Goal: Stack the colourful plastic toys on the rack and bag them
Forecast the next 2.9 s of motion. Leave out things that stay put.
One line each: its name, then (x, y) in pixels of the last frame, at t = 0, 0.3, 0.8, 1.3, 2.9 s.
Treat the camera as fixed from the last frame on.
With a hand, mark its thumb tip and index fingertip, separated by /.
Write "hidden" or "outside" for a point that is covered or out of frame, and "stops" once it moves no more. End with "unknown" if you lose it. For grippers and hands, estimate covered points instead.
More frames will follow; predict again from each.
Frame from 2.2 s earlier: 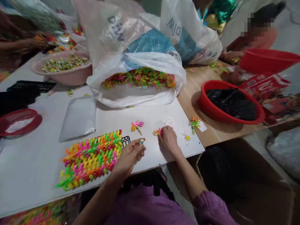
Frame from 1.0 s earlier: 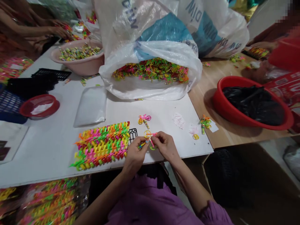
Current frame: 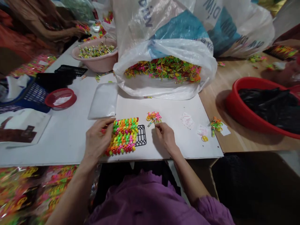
black rack stacked with colourful toys: (120, 136) (116, 136) (116, 137) (115, 137) (113, 139)
pink and yellow toy bicycle: (155, 119) (152, 117) (154, 131) (142, 139) hidden
pink and orange toy bicycle: (153, 116) (153, 116) (153, 116) (153, 116) (141, 122)
left hand: (113, 124)/(116, 119) (127, 142)/(131, 137) (137, 143)/(141, 139) (142, 145)/(142, 137) (142, 125)/(142, 120)
right hand: (157, 129)/(154, 127) (154, 127)/(151, 127) (156, 134)/(158, 135) (142, 141)/(140, 140) (142, 127)/(140, 126)

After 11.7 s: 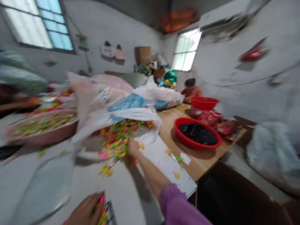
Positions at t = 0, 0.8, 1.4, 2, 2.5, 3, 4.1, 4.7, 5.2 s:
handful of colourful plastic toys: (117, 156) (124, 157) stops
pink and green toy bicycle: hidden (128, 186) (115, 187) (118, 196) (122, 214) outside hidden hidden hidden
right hand: (128, 147)/(129, 142) (132, 189)/(136, 183) (119, 194)/(119, 191) (118, 204)/(117, 204) outside outside (133, 179)/(131, 175) (127, 176)/(127, 179) (122, 187)/(127, 186)

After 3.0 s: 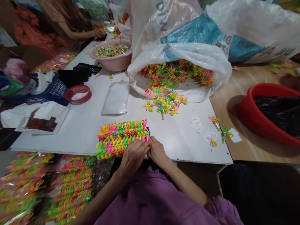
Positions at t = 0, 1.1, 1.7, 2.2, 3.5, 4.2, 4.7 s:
green toy bicycle: hidden (162, 117) (161, 112) (161, 117) (145, 125) (143, 121) (143, 121)
yellow toy bicycle: hidden hidden hidden hidden (162, 109) (152, 136) (146, 135)
left hand: (148, 149)/(150, 144) (145, 130)/(146, 129) (143, 132)/(148, 130) (143, 131)/(148, 130) (146, 130)/(147, 131) (142, 130)/(143, 127) (149, 144)/(151, 140)
right hand: (148, 147)/(145, 145) (168, 122)/(167, 118) (164, 117)/(164, 120) (160, 122)/(163, 124) (161, 113)/(163, 112) (150, 138)/(150, 137) (147, 143)/(146, 143)

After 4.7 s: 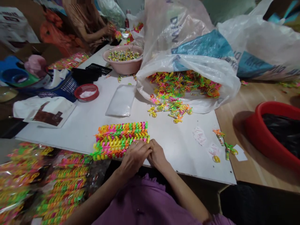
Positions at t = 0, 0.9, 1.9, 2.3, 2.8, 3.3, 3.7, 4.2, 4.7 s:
black rack stacked with colourful toys: (121, 139) (126, 148) (144, 142) (144, 137) (143, 135) (143, 135) (143, 135) (140, 134) (140, 135)
small white paper label: hidden hidden hidden hidden (239, 152) (229, 138) (142, 137) (141, 136) (140, 134)
left hand: (150, 152)/(153, 148) (118, 160)/(118, 157) (139, 160)/(140, 146) (131, 147)/(133, 138) unknown
right hand: (148, 150)/(146, 150) (154, 143)/(151, 145) (157, 142)/(159, 139) (161, 146)/(157, 143) (247, 161)/(247, 159) (232, 140)/(225, 140) (150, 128)/(151, 132) (142, 132)/(140, 129) (146, 123)/(148, 122)

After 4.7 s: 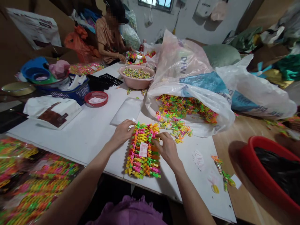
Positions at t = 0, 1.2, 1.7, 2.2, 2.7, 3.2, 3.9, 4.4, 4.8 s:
black rack stacked with colourful toys: (144, 150) (145, 146) (145, 146) (145, 146) (145, 146) (145, 146) (145, 146) (144, 159) (146, 171)
small white paper label: (143, 150) (143, 150) (143, 150) (143, 150) (143, 150) (143, 150) (143, 150) (142, 159) (144, 172)
clear plastic bag: (127, 111) (129, 115) (120, 100) (136, 112) (111, 128) (92, 126) (146, 114) (146, 125) (147, 130)
left hand: (134, 127)/(136, 125) (122, 107)/(119, 107) (113, 73)/(113, 77) (134, 94)/(134, 95) (93, 116)/(90, 122) (62, 121)/(66, 122) (138, 118)/(136, 121) (133, 138)/(135, 134) (139, 142)/(139, 141)

